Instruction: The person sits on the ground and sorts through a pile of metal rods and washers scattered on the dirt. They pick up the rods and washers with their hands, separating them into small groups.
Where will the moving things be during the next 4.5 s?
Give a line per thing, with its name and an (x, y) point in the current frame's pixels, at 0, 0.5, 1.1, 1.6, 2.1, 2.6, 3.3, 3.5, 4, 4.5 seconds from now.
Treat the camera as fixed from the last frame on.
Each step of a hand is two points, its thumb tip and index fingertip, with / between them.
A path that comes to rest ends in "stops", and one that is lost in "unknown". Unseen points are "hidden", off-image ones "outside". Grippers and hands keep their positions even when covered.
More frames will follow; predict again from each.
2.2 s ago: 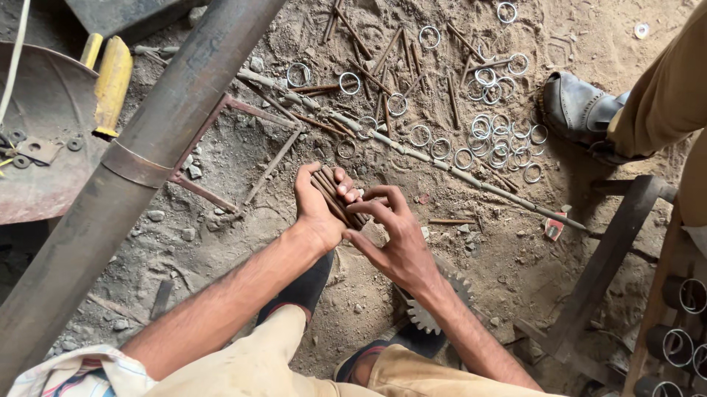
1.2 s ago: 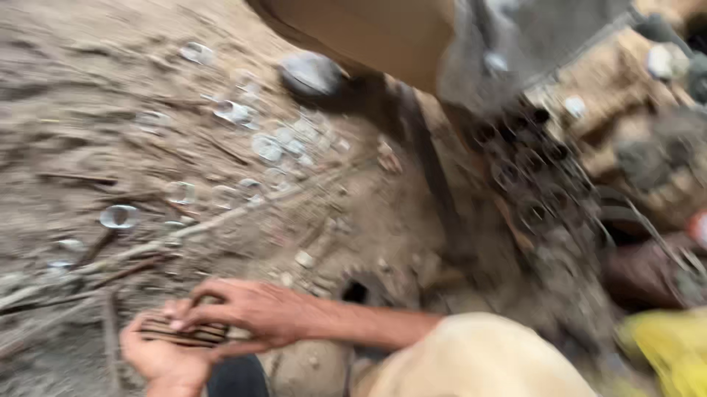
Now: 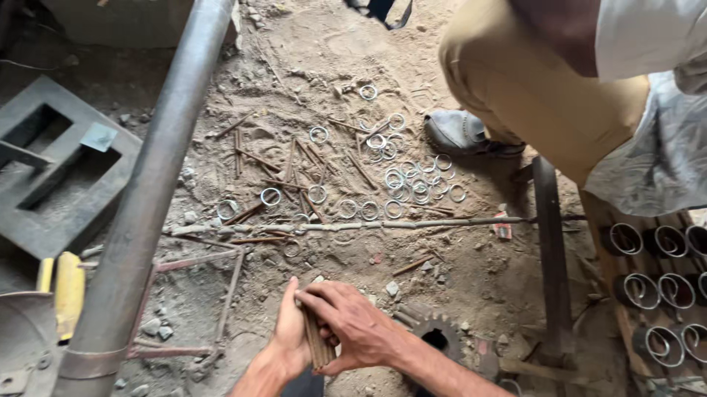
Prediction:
bundle of rusty metal rods: (316, 334) (302, 322) (284, 340) (284, 331) (283, 333) (286, 336) (287, 344) (281, 320) (282, 290) (283, 295)
short rusty metal rod: (304, 203) (304, 203) (304, 203) (304, 203) (303, 204) (311, 186) hidden hidden hidden hidden
rusty metal rod: (285, 185) (285, 185) (285, 185) (285, 185) (285, 185) (285, 185) (281, 180) (278, 171) (277, 281) hidden
left hand: (292, 279)/(333, 299) (273, 273)/(308, 301) (297, 286)/(291, 309) (296, 281)/(292, 302) (295, 285)/(289, 306) (299, 287)/(293, 307) (296, 294)/(292, 314) (263, 281)/(278, 302) (244, 259)/(278, 265) (234, 269)/(276, 270)
right hand: (322, 376)/(299, 292) (329, 289)/(321, 242) (325, 182)/(311, 178) (328, 185)/(327, 181) (306, 201)/(317, 196) (317, 173)/(315, 181) (290, 180)/(297, 174) (304, 180)/(310, 187) (301, 297)/(290, 271) (293, 301)/(271, 295)

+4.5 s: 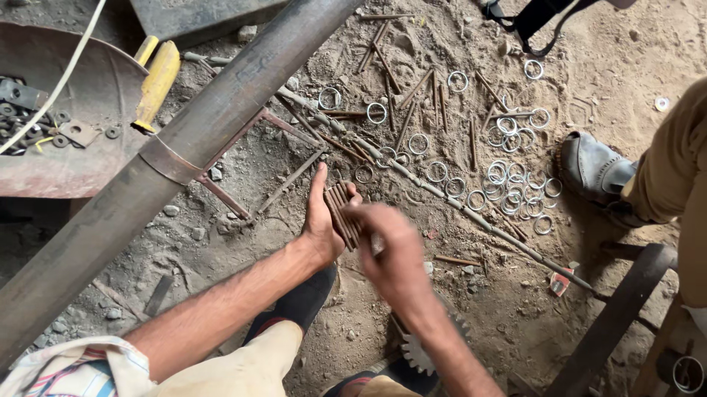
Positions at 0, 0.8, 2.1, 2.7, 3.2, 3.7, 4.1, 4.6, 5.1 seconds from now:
bundle of rusty metal rods: (344, 215) (323, 241) (338, 211) (337, 222) (374, 239) (373, 236) (343, 232) (357, 233) (370, 240)
rusty metal rod: (345, 114) (339, 112) (338, 202) hidden hidden hidden hidden hidden hidden
left hand: (315, 163)/(350, 189) (309, 194)/(328, 219) (316, 173)/(341, 195) (356, 196)/(351, 210) (394, 242)/(399, 246) (368, 204)/(382, 222) (335, 190)/(338, 206) (335, 178)/(354, 210) (356, 198)/(372, 218)
right hand: (360, 229)/(345, 211) (350, 116)/(350, 106) (345, 233)/(350, 219) (415, 218)/(370, 202) (429, 215)/(369, 183) (427, 228)/(376, 197) (416, 230)/(414, 199) (411, 239)/(410, 193) (434, 234)/(385, 204)

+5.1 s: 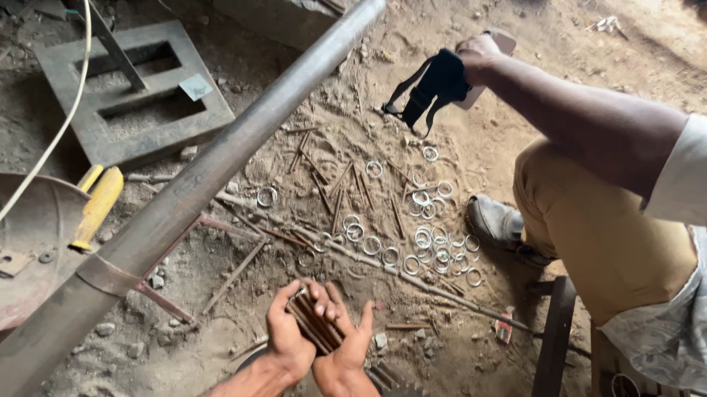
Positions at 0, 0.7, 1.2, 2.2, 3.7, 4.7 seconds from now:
bundle of rusty metal rods: (315, 321) (287, 321) (289, 330) (294, 324) (274, 326) (274, 300)
rusty metal rod: (398, 217) (398, 217) (397, 214) (380, 221) hidden hidden
left hand: (295, 282)/(311, 299) (276, 277)/(277, 296) (283, 285)/(280, 303) (283, 278)/(287, 298) (267, 279)/(264, 298) (229, 259)/(267, 277)
right hand: (374, 304)/(327, 284) (401, 242)/(402, 235) (402, 226)/(409, 234) (393, 241)/(396, 241) (332, 209)/(340, 211) (300, 299)/(306, 300)

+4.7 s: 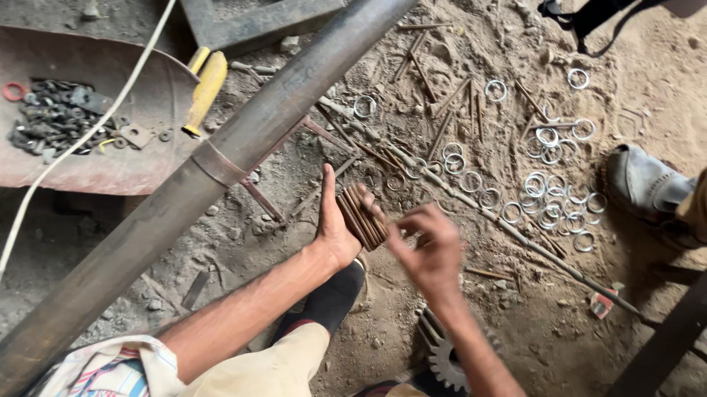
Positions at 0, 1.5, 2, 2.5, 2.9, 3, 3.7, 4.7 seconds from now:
bundle of rusty metal rods: (361, 217) (363, 222) (363, 221) (359, 241) (352, 240) (350, 236) (354, 238) (356, 245)
rusty metal rod: (378, 157) (382, 219) hidden hidden hidden hidden hidden hidden
rusty metal rod: (479, 116) (479, 116) (479, 116) (479, 116) (479, 116) (479, 116) (470, 138) (480, 116)
left hand: (322, 166)/(357, 193) (338, 182)/(365, 195) (318, 171)/(367, 191) (361, 189)/(356, 207) (353, 187)/(349, 207) (351, 185)/(348, 206) (357, 190)/(352, 208) (361, 198)/(355, 215)
right hand: (389, 223)/(394, 225) (395, 238)/(400, 229) (369, 258)/(378, 239) (483, 157)/(490, 152) (480, 115)/(491, 105) (478, 98)/(488, 89) (469, 108)/(478, 100) (490, 108)/(492, 88)

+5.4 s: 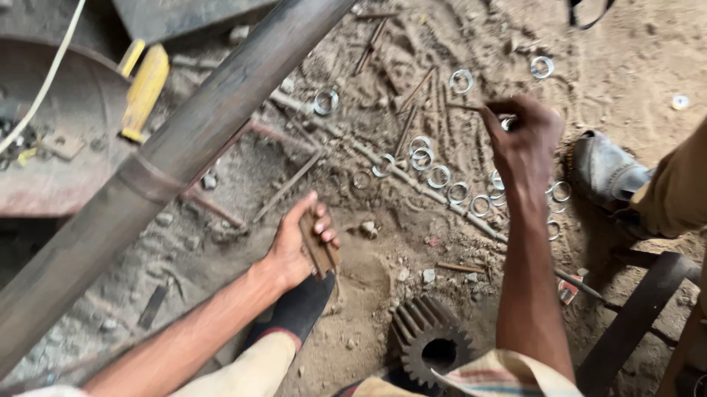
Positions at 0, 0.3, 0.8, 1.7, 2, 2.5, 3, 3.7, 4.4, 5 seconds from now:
bundle of rusty metal rods: (319, 243) (326, 236) (335, 243) (330, 245) (306, 227) (310, 236) (316, 247) (334, 245) (332, 246) (316, 245)
rusty metal rod: (466, 107) (341, 222) hidden hidden hidden hidden hidden hidden hidden hidden
greyish metal rod: (521, 116) (521, 116) (521, 116) (521, 116) hidden hidden hidden (446, 193) hidden hidden
rusty metal rod: (497, 94) (497, 94) (497, 94) (497, 94) (497, 94) (497, 94) (497, 94) hidden hidden (501, 113)
left hand: (311, 194)/(316, 216) (308, 194)/(331, 208) (320, 201)/(339, 216) (321, 208)/(335, 221) (308, 197)/(320, 212) (311, 187)/(322, 200) (308, 208)/(318, 222) (310, 191)/(338, 219) (306, 192)/(341, 219) (299, 206)/(324, 214)
right hand: (479, 115)/(487, 111) (359, 238)/(366, 235) (384, 272)/(371, 236) (485, 139)/(507, 119) (503, 113)/(508, 114) (500, 113)/(499, 121) (510, 122)/(511, 118) (437, 196)/(442, 177) (407, 207)/(408, 203) (502, 117)/(517, 115)

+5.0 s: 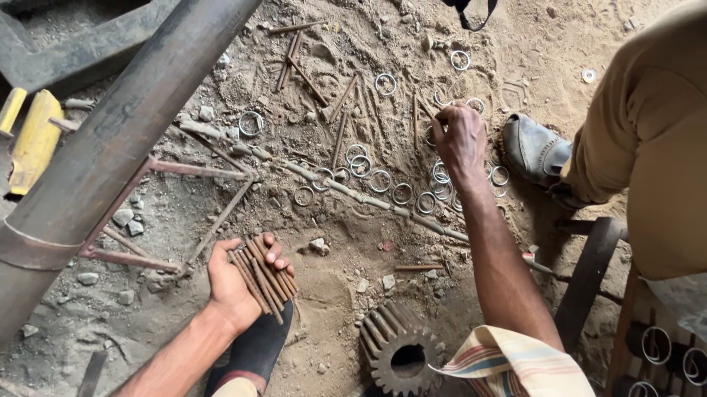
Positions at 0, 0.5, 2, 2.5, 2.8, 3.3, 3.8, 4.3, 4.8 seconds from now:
bundle of rusty metal rods: (263, 276) (264, 272) (258, 278) (256, 278) (256, 279) (261, 283) (257, 286) (271, 273) (286, 280)
rusty metal rod: (429, 110) (427, 109) (433, 111) (443, 111) (448, 111) (424, 139) (420, 142) (370, 203) (292, 297)
rusty metal rod: (415, 119) (415, 119) (415, 119) (415, 119) (415, 119) (415, 119) (416, 118) (360, 185) (277, 286)
left hand: (238, 239)/(266, 242) (241, 235)/(268, 240) (233, 241)/(261, 246) (233, 240)/(260, 245) (233, 242)/(260, 247) (236, 244)/(265, 250) (231, 248)/(259, 253) (242, 232)/(273, 242) (258, 239)/(287, 262)
right hand: (432, 114)/(445, 110) (440, 111)/(444, 121) (435, 111)/(437, 104) (443, 108)/(448, 109) (450, 109)/(454, 108) (420, 115)/(429, 108) (421, 115)/(427, 115) (364, 189)/(366, 180) (283, 264)/(286, 251)

